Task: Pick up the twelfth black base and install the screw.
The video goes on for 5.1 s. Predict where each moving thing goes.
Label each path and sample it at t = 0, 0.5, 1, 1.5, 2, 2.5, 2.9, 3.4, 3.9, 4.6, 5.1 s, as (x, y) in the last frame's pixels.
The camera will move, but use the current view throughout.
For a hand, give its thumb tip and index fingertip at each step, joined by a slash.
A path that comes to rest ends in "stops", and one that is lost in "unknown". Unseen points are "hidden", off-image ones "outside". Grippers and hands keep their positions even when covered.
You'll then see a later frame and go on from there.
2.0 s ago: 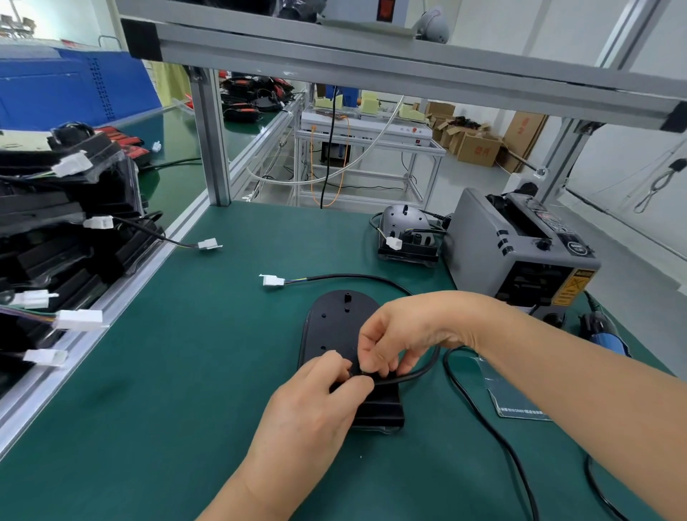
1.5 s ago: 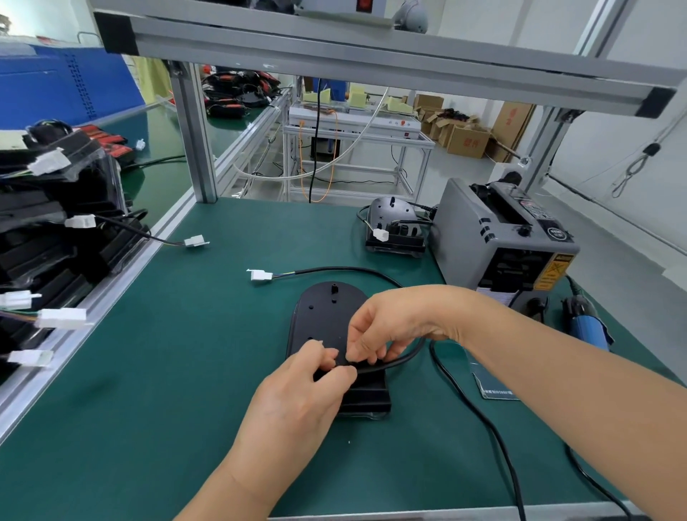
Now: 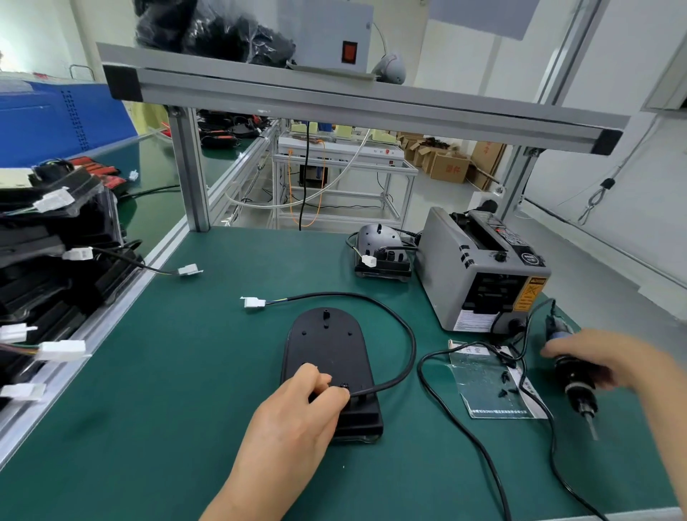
blue and black electric screwdriver: (567, 357) (567, 280) (397, 250) (387, 255) (369, 250) (366, 253) (359, 255) (363, 260) (361, 261) (355, 255) (442, 238)
left hand: (326, 414)/(334, 411) (327, 415)/(332, 417) (327, 409)/(333, 406) (332, 405)/(338, 397) (328, 414)/(339, 396) (329, 411)/(338, 396) (321, 424)/(337, 406) (322, 426)/(338, 408) (321, 423)/(335, 410) stops
right hand: (541, 366)/(559, 365) (583, 248)/(541, 267) (393, 206)/(389, 222) (389, 217)/(376, 228) (366, 214)/(353, 225) (359, 218)/(349, 228) (348, 225)/(331, 227) (357, 230)/(336, 234) (351, 230)/(339, 233) (335, 221)/(347, 232) (440, 196)/(437, 203)

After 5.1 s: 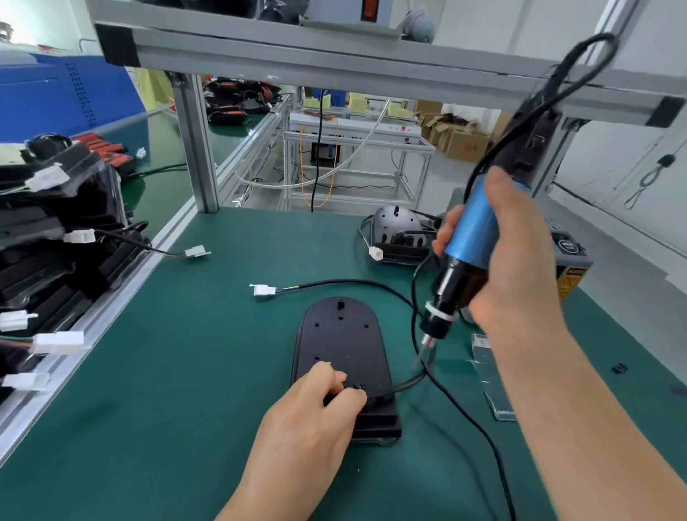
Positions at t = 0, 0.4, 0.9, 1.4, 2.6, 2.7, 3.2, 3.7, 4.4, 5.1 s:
blue and black electric screwdriver: (480, 226) (620, 280) (600, 351) (584, 355) (598, 356) (599, 356) hidden hidden hidden (592, 353)
small piece of clear tape: hidden hidden hidden hidden hidden hidden hidden (528, 282) (520, 287) (351, 342)
left hand: (339, 420)/(348, 413) (356, 394)/(359, 392) (366, 389)/(361, 389) (364, 386)/(360, 388) (364, 390)/(361, 388) (363, 387)/(361, 386) (366, 388)/(365, 383) (367, 389)/(363, 386) (366, 386)/(363, 389) (274, 334)/(292, 325)
right hand: (479, 175)/(471, 184) (612, 237)/(594, 260) (572, 330)/(586, 347) (564, 329)/(593, 327) (591, 347)/(608, 337) (591, 342)/(607, 332) (527, 291)/(532, 296) (528, 280)/(529, 289) (524, 288)/(526, 295) (351, 336)/(365, 341)

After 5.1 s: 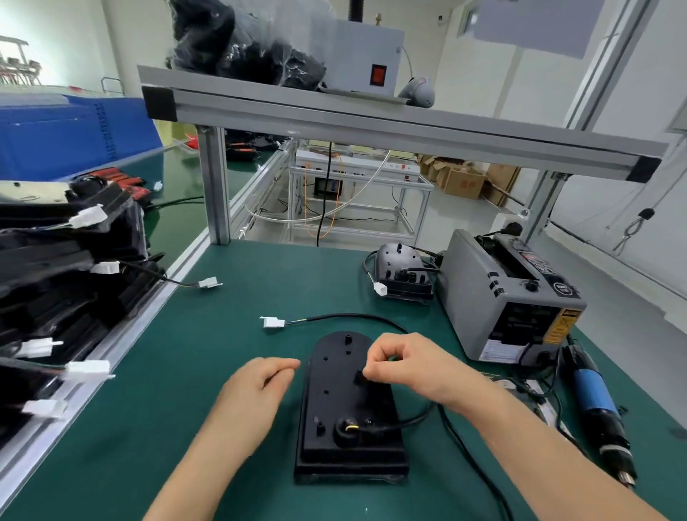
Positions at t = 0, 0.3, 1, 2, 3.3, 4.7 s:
small piece of clear tape: (360, 376) (326, 388) (323, 389) (324, 387) (324, 392) (333, 397)
left hand: (285, 367)/(302, 358) (309, 392)/(312, 360) (309, 389)/(309, 358) (318, 383)/(304, 376) (297, 313)/(297, 297) (290, 406)/(277, 392)
right hand: (359, 370)/(373, 375) (327, 382)/(337, 385) (322, 384)/(330, 389) (328, 376)/(339, 379) (407, 392)/(411, 396) (387, 377)/(395, 352)

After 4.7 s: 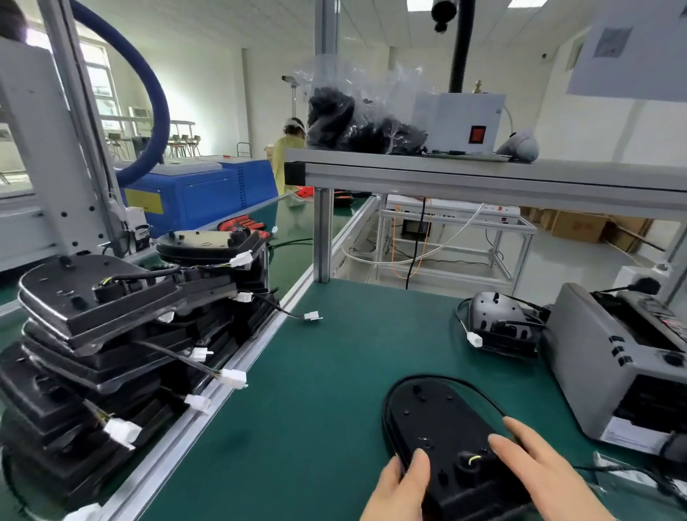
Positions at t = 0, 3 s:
black base with cable: (453, 451) (196, 239)
left hand: (384, 441)/(371, 426) (192, 229)/(143, 224)
right hand: (483, 434)/(492, 409) (448, 444)/(447, 416)

